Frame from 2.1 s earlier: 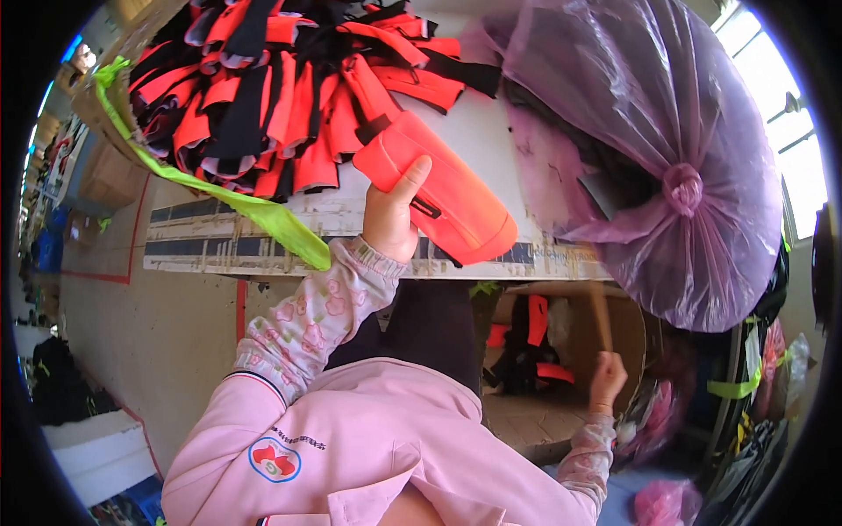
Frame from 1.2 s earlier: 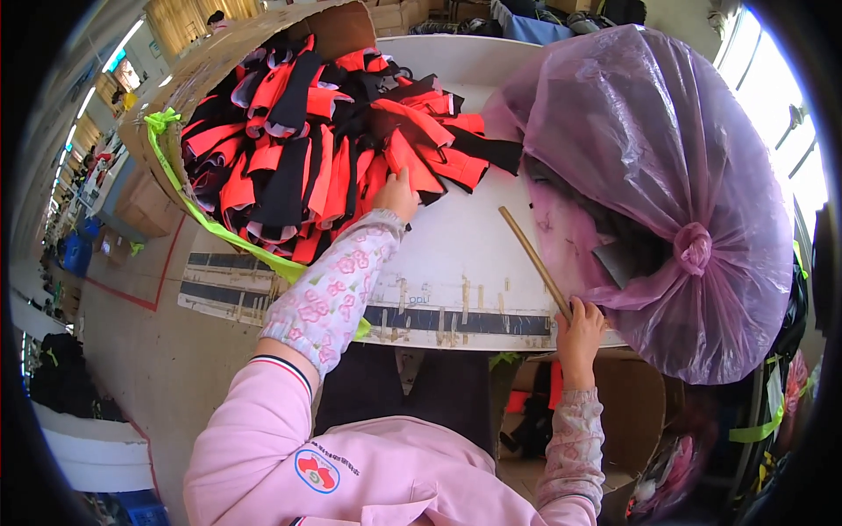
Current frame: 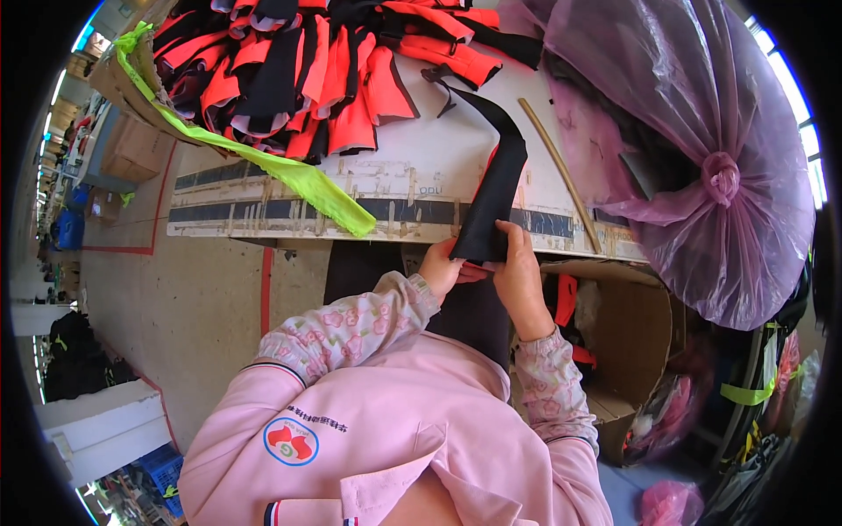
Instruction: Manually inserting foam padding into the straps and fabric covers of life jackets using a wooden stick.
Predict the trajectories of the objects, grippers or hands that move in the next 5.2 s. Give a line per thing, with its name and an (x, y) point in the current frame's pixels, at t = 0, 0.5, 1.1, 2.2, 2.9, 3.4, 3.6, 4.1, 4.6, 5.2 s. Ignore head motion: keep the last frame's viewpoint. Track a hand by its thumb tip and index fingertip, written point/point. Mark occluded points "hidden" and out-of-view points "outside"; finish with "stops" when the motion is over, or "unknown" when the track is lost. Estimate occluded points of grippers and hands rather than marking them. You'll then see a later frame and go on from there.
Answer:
wooden stick: (560, 172) (560, 172) (560, 172) (554, 159) (526, 332) (502, 282) (494, 277) (511, 289) (512, 301) (503, 279)
orange and black fabric cover with strap: (493, 200) (486, 200) (470, 201) (495, 203) (497, 206) (484, 206) (482, 202) (489, 212) (496, 202) (495, 200)
left hand: (466, 253)/(478, 246) (467, 245)/(482, 255) (478, 251)/(488, 249) (491, 249)/(506, 259) (492, 255)/(505, 256) (494, 271)/(503, 274) (496, 270)/(503, 270) (498, 264)/(504, 271) (498, 259)/(508, 264) (491, 257)/(504, 263)
right hand: (501, 260)/(505, 226) (491, 262)/(493, 229) (442, 196)/(492, 144) (587, 235)/(591, 216) (556, 396)/(549, 410) (507, 289)/(501, 312) (502, 282)/(493, 307) (512, 306)/(516, 318) (516, 338)/(503, 354) (500, 295)/(489, 310)

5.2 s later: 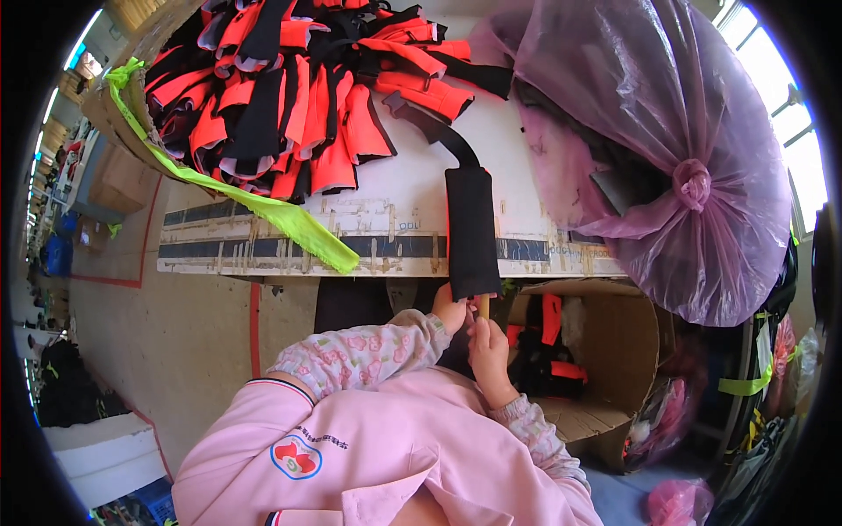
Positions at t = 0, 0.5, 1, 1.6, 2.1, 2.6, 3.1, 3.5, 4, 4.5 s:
wooden stick: (484, 306) (480, 305) (476, 305) (476, 319) (473, 311) (494, 282) (533, 193) (536, 200) stops
orange and black fabric cover with strap: (471, 231) (469, 234) (485, 237) (470, 218) (479, 233) (443, 190) (460, 223) (460, 224) (468, 201) (464, 201)
dark gray foam padding strip: (613, 191) (613, 191) (613, 191) hidden hidden hidden hidden (598, 178) (526, 272) (503, 293)
left hand: (471, 286)/(484, 291) (467, 291)/(479, 289) (477, 292)/(485, 292) (482, 275)/(489, 268) (473, 281)/(483, 277) (449, 236)/(464, 239) (463, 273)/(483, 279) (457, 274)/(470, 275) (472, 243)/(494, 257) (473, 250)/(491, 248)
right hand: (482, 321)/(472, 336) (482, 313)/(472, 330) (474, 315)/(460, 323) (482, 335)/(473, 354) (487, 303)/(476, 319) (519, 326)/(513, 337) (564, 262)/(574, 253) (607, 192)/(611, 173) (615, 320)/(609, 286) (572, 327)/(557, 309)

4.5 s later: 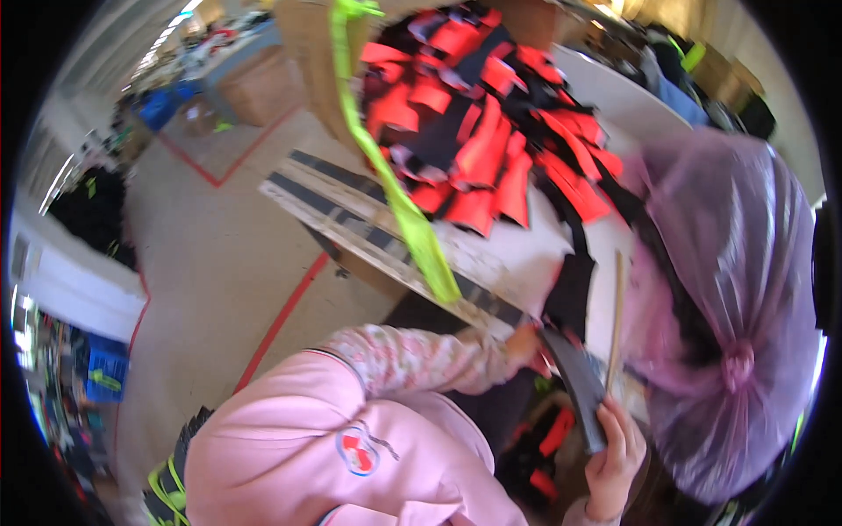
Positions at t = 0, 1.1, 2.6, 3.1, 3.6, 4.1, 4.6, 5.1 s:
orange and black fabric cover with strap: (568, 297) (568, 312) (541, 308) (542, 312) (543, 313) (534, 306) (537, 306) (537, 300)
dark gray foam padding strip: (576, 383) (542, 358) hidden hidden hidden hidden hidden hidden
left hand: (555, 340)/(568, 345) (549, 362)/(559, 362) (525, 358)/(530, 368) (524, 365)/(531, 368) (520, 358)/(521, 367) (520, 351)/(517, 370) (513, 340)/(510, 365) (512, 336)/(512, 356)
right hand: (609, 431)/(606, 413) (555, 371)/(560, 363) (521, 346)/(527, 355) (508, 383)/(518, 389) (511, 353)/(512, 361) (509, 370)/(503, 357) (515, 365)/(520, 338) (508, 365)/(516, 340)

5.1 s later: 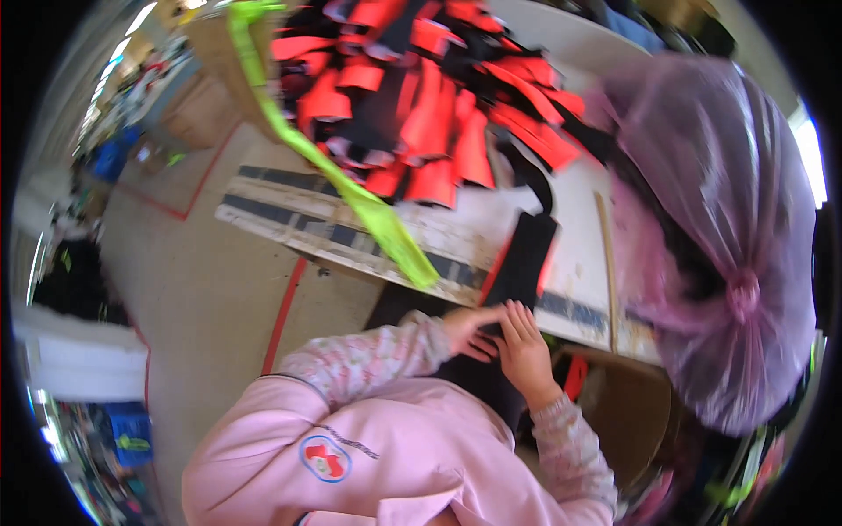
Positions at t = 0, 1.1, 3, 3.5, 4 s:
wooden stick: (610, 271) (610, 271) (587, 288) (558, 347) (561, 362)
orange and black fabric cover with strap: (521, 264) (527, 290) (521, 220) (522, 205) (551, 276)
left hand: (502, 308)/(507, 326) (519, 329)/(517, 337) (516, 185)/(522, 182) (495, 162)/(510, 162) (559, 249)/(563, 244)
right hand: (504, 339)/(507, 312) (518, 234)/(538, 208) (609, 365)/(614, 358) (578, 413)/(563, 422) (558, 371)/(558, 381)

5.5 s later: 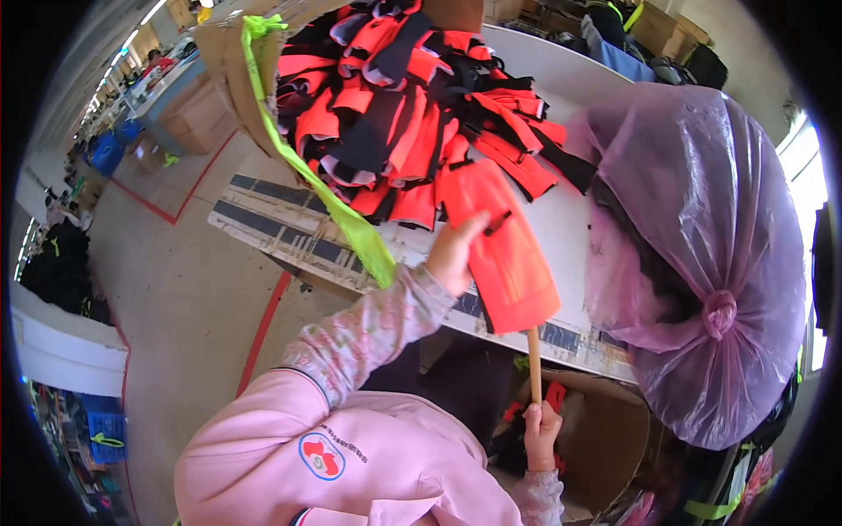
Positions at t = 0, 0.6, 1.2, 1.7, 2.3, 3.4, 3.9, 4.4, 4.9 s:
wooden stick: (534, 364) (520, 385) (566, 381) (635, 356) (595, 296) stops
orange and black fabric cover with strap: (500, 247) (504, 287) (502, 265) (563, 415) hidden hidden hidden hidden hidden
orange and black fabric cover with strap: (451, 158) (451, 158) (451, 158) (451, 158) (485, 198) (480, 285) (476, 289) (494, 305) (521, 286)
left hand: (486, 217)/(494, 212) (503, 263)/(510, 252) (497, 244)/(509, 239) (531, 323)/(533, 313) (473, 237)/(469, 213) (466, 331)/(472, 338) (460, 331)/(467, 335) (480, 350)/(489, 351) (495, 341)/(500, 333)
right hand: (535, 404)/(531, 418) (522, 401)/(508, 418) (578, 437)/(576, 443) (615, 425)/(610, 426) (563, 340)/(580, 324) (493, 340)/(495, 319) (486, 344)/(493, 324) (501, 365)/(506, 349) (526, 354)/(528, 338)

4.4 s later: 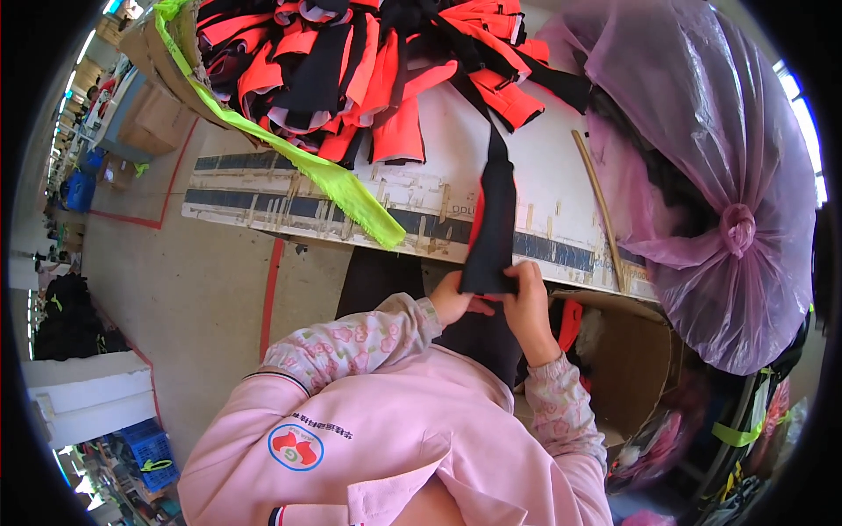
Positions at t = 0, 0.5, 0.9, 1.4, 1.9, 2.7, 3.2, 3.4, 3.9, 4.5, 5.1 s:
wooden stick: (601, 208) (601, 208) (601, 208) (601, 208) (601, 208) (625, 210) (539, 345) (537, 357) (534, 331) (521, 304) (532, 342)
orange and black fabric cover with strap: (492, 230) (520, 205) (511, 219) (508, 242) (531, 194) (527, 236) (524, 230) (534, 238) (527, 240) (518, 230) (526, 232)
left hand: (486, 282)/(496, 281) (500, 269)/(505, 259) (491, 284)/(500, 284) (485, 294)/(497, 294) (500, 258)/(510, 258) (517, 271)/(530, 280) (518, 268)/(531, 274) (521, 276)/(535, 282) (512, 290)/(519, 294) (513, 290)/(524, 291) (526, 275)/(538, 289)
right hand: (511, 295)/(514, 277) (536, 280)/(535, 262) (518, 298)/(519, 274) (486, 236)/(520, 203) (556, 220)/(569, 206) (618, 295)/(618, 293) (554, 416)/(547, 418) (544, 412)/(539, 416) (532, 354)/(529, 365) (521, 316)/(509, 331) (528, 382)/(520, 387)

